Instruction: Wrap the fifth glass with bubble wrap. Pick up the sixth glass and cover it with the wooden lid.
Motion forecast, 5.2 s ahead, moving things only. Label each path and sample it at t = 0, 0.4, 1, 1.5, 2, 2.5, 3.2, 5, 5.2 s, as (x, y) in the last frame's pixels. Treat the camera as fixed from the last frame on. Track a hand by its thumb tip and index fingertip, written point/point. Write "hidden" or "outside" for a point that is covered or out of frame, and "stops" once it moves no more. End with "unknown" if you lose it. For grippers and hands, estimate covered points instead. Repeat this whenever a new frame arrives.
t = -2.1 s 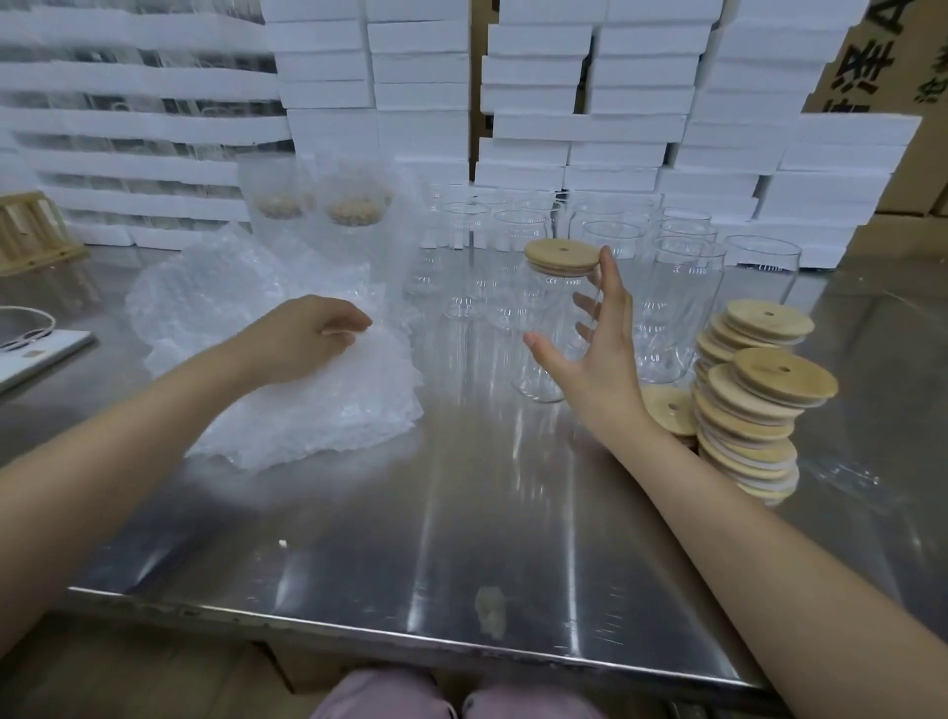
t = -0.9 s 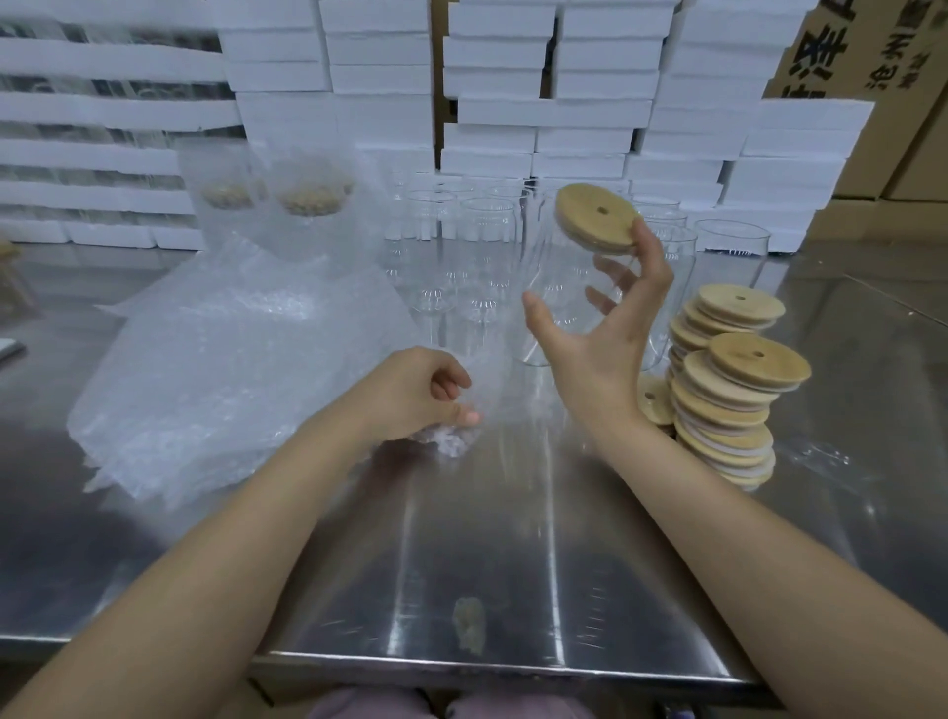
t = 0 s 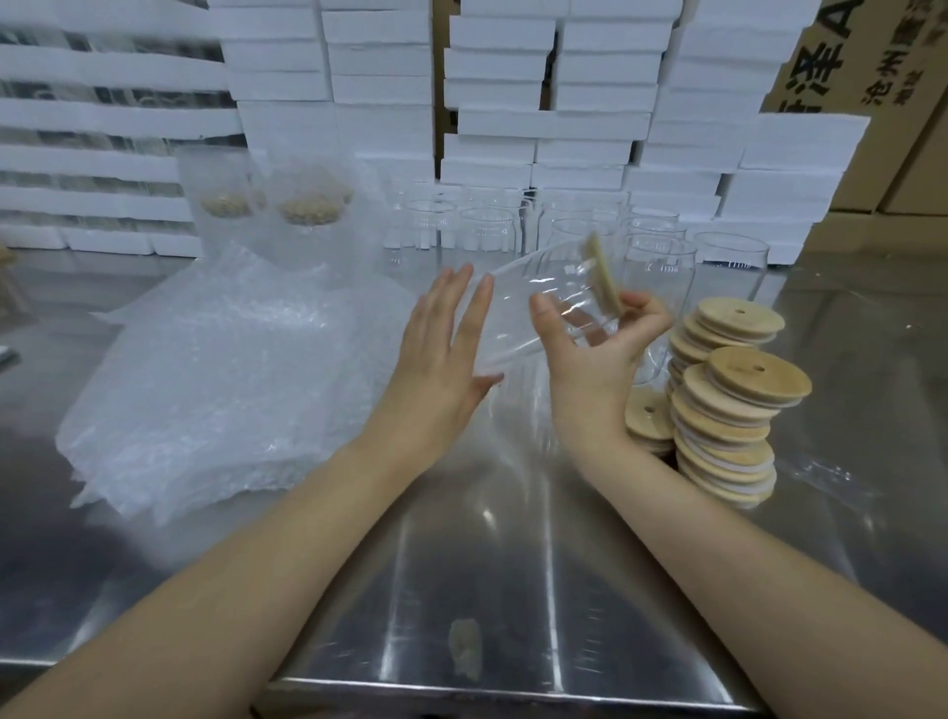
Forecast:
clear glass with wooden lid: (539, 301) (507, 306) (454, 325) (466, 300) (480, 335) (545, 322) (500, 337) (350, 287) (350, 287)
bubble wrap bag: (422, 348) (482, 324) (454, 344) (466, 303) (483, 329) (541, 304) (499, 322) (348, 268) (348, 268)
left hand: (497, 369)/(493, 273) (524, 380)/(481, 243) (482, 352)/(469, 253) (515, 345)/(394, 213) (514, 342)/(437, 264) (470, 357)/(490, 378) (449, 293)/(475, 316) unknown
right hand: (533, 298)/(615, 292) (511, 303)/(597, 297) (483, 333)/(510, 352) (527, 291)/(546, 290) (555, 254)/(537, 272) (543, 289)/(560, 255) (534, 287)/(539, 252) unknown

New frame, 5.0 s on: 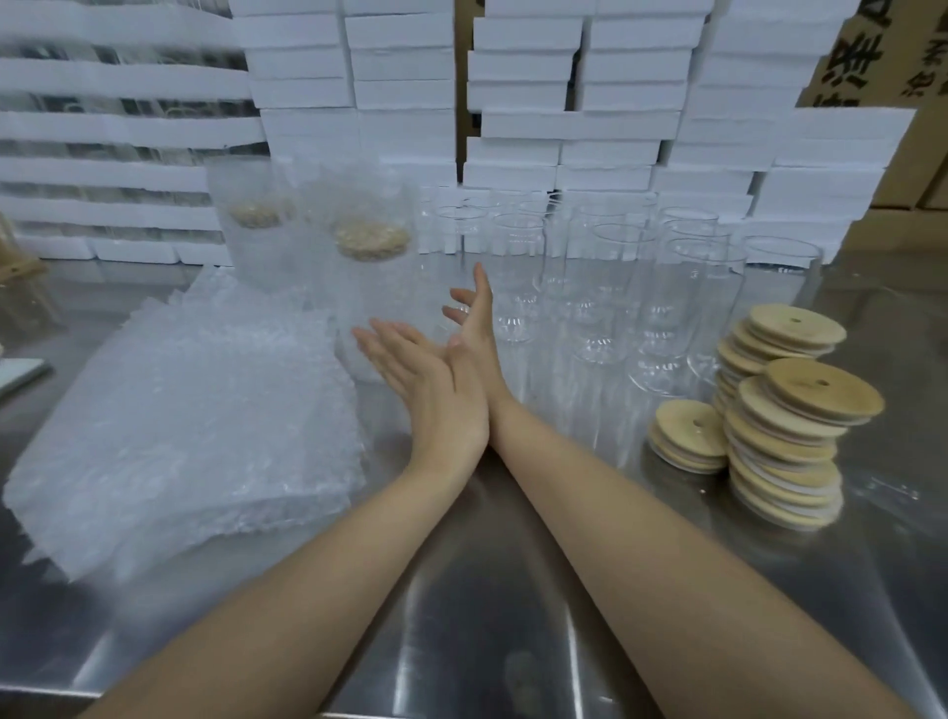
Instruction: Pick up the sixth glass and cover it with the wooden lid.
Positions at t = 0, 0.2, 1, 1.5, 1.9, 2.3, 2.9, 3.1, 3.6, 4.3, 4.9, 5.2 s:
clear drinking glass: (515, 280) (515, 280) (515, 280) (515, 280) (527, 285) (525, 316) (518, 319) (515, 310) (532, 304) (537, 321) (550, 320) (557, 331)

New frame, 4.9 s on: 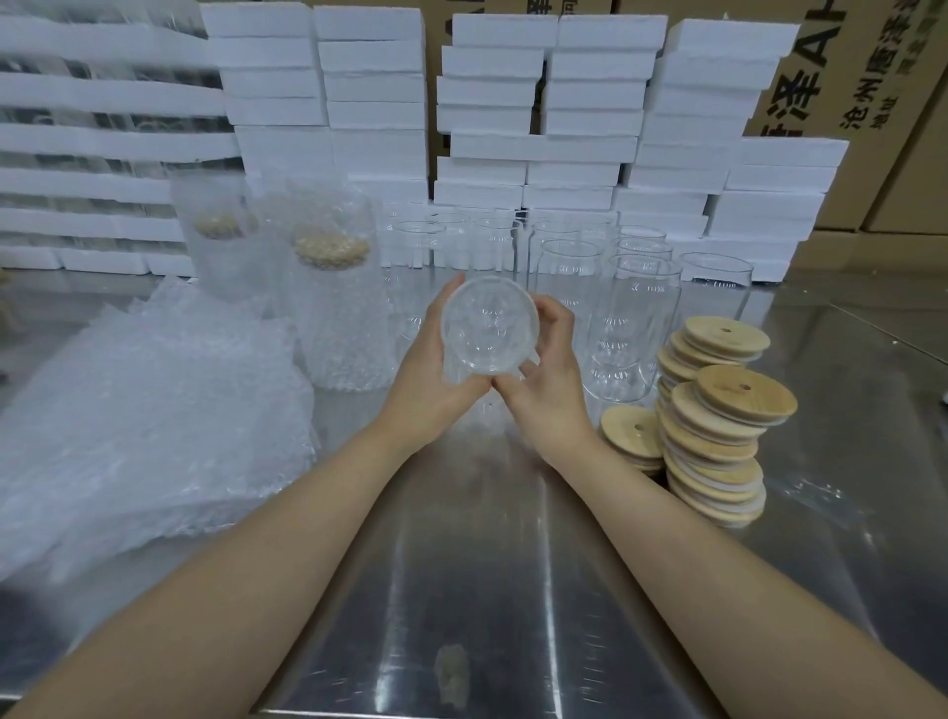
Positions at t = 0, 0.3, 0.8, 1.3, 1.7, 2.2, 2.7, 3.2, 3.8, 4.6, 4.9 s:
clear drinking glass: (489, 326) (496, 336) (472, 294) (475, 329) (480, 328) (477, 316) (466, 323) (451, 322) (457, 323) (462, 325) (517, 349)
round wooden lid: (633, 428) (633, 428) (633, 428) (633, 428) (633, 428) (633, 428) (582, 421) (510, 374) (535, 325) (520, 292) (553, 268)
left hand: (506, 364)/(465, 280) (513, 364)/(462, 275) (479, 305)/(473, 291) (439, 299)/(524, 334) (431, 298)/(515, 324) (507, 347)/(441, 285) (495, 349)/(424, 290) (480, 343)/(415, 304) (488, 343)/(425, 306) (489, 343)/(431, 303) (535, 378)/(498, 320)
right hand: (482, 365)/(521, 295) (476, 358)/(529, 297) (463, 358)/(530, 278) (477, 373)/(502, 276) (470, 375)/(508, 287) (528, 389)/(524, 334) (517, 423)/(509, 375) (505, 333)/(495, 352) (559, 300)/(505, 307) (489, 328)/(582, 242) (523, 296)/(557, 266)

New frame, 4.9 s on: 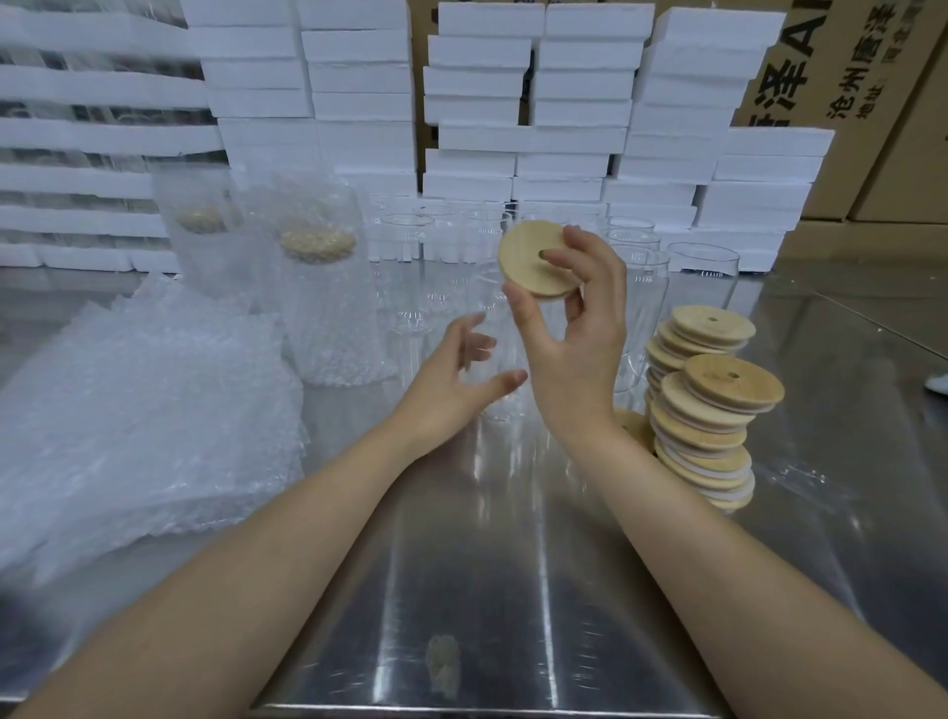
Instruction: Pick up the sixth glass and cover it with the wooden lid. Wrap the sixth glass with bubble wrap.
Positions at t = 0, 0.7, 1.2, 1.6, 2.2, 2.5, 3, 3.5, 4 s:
clear drinking glass: (507, 341) (515, 351) (511, 349) (509, 351) (509, 351) (506, 351) (534, 338) (555, 328) (546, 303)
round wooden lid: (539, 258) (522, 274) (510, 274) (509, 274) (510, 274) (510, 275) (544, 260) (578, 251) (632, 260)
bubble wrap bag: hidden (147, 404) (123, 395) (132, 394) (208, 365) (324, 340) (339, 379) (381, 399) (407, 413)
left hand: (524, 370)/(487, 312) (510, 418)/(508, 344) (235, 362)/(218, 358) (237, 333)/(204, 317) (180, 319)/(183, 277) (397, 297)/(401, 257) (474, 394)/(426, 398) (478, 374)/(466, 401) (468, 392)/(473, 386)
right hand: (510, 287)/(544, 256) (503, 301)/(514, 274) (495, 308)/(516, 271) (494, 308)/(516, 269) (494, 309)/(514, 270) (492, 310)/(518, 266) (508, 303)/(569, 243) (539, 285)/(614, 235) (583, 265)/(645, 273)

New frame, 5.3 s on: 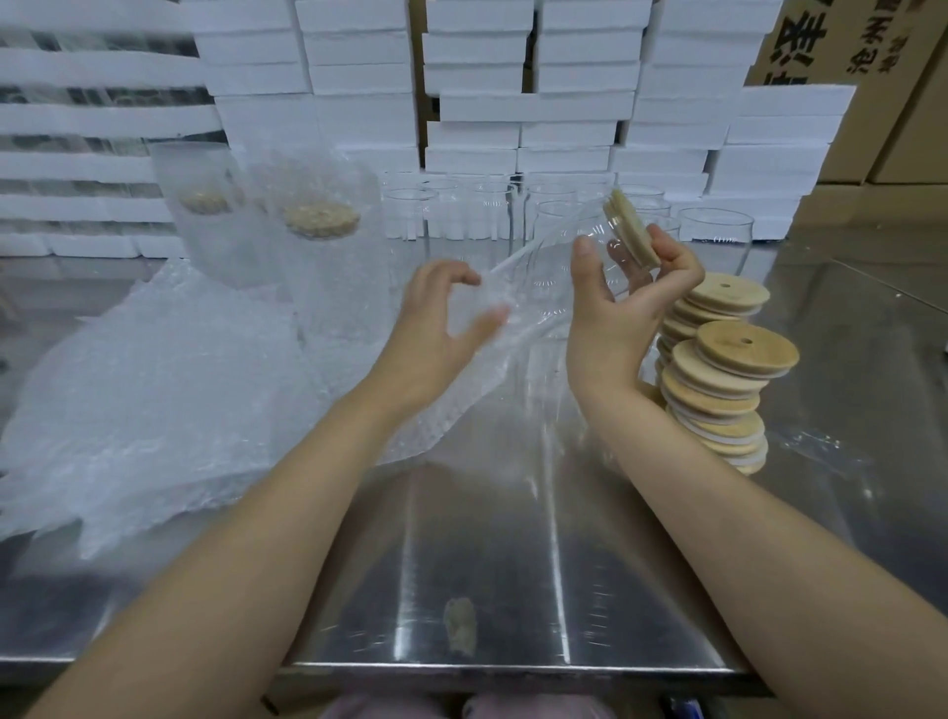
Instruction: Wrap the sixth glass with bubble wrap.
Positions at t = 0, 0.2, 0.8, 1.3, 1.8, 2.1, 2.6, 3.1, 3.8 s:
clear drinking glass: (551, 279) (534, 282) (534, 286) (458, 269) (464, 303) (464, 303) (484, 324) (551, 282) (572, 252)
round wooden lid: (630, 230) (609, 233) (623, 237) (485, 231) (479, 244) (465, 219) (492, 246) (590, 221) (636, 197)
bubble wrap bag: (437, 371) (464, 330) (509, 304) (466, 264) (468, 288) (460, 283) (483, 303) (551, 267) (582, 232)
left hand: (506, 310)/(484, 286) (509, 356)/(474, 243) (526, 368)/(475, 205) (502, 316)/(415, 176) (501, 315)/(438, 241) (448, 285)/(459, 258) (438, 290)/(466, 276) (443, 268)/(489, 318) (517, 298)/(512, 346)
right hand: (582, 238)/(650, 239) (553, 244)/(623, 243) (595, 225)/(626, 232) (541, 236)/(518, 226) (584, 229)/(573, 219) (502, 265)/(504, 242) (499, 297)/(512, 266) (533, 263)/(575, 259) (546, 248)/(629, 231)

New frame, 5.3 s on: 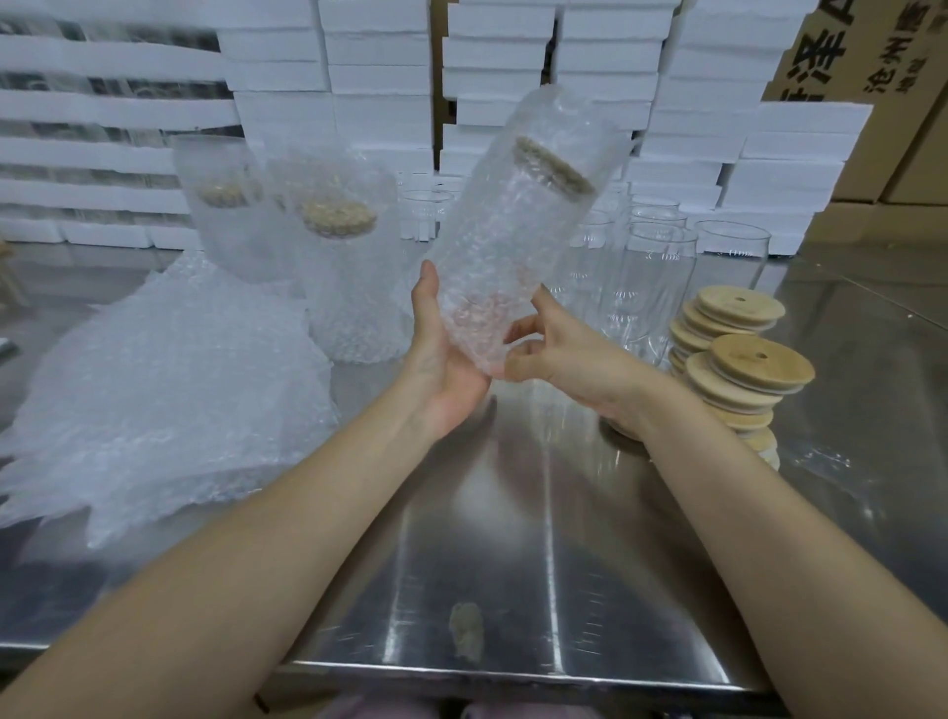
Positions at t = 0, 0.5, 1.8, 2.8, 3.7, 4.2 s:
clear drinking glass: (511, 252) (537, 289) (490, 316) hidden (513, 152) hidden
round wooden lid: (554, 169) (556, 212) (493, 249) hidden (518, 103) hidden
bubble wrap bag: (518, 230) (540, 260) (491, 295) hidden (510, 136) hidden
left hand: (432, 254)/(519, 267) (481, 260)/(435, 229) (514, 317)/(448, 224) unknown
right hand: (486, 373)/(488, 288) (504, 301)/(544, 255) (515, 298)/(542, 255) unknown

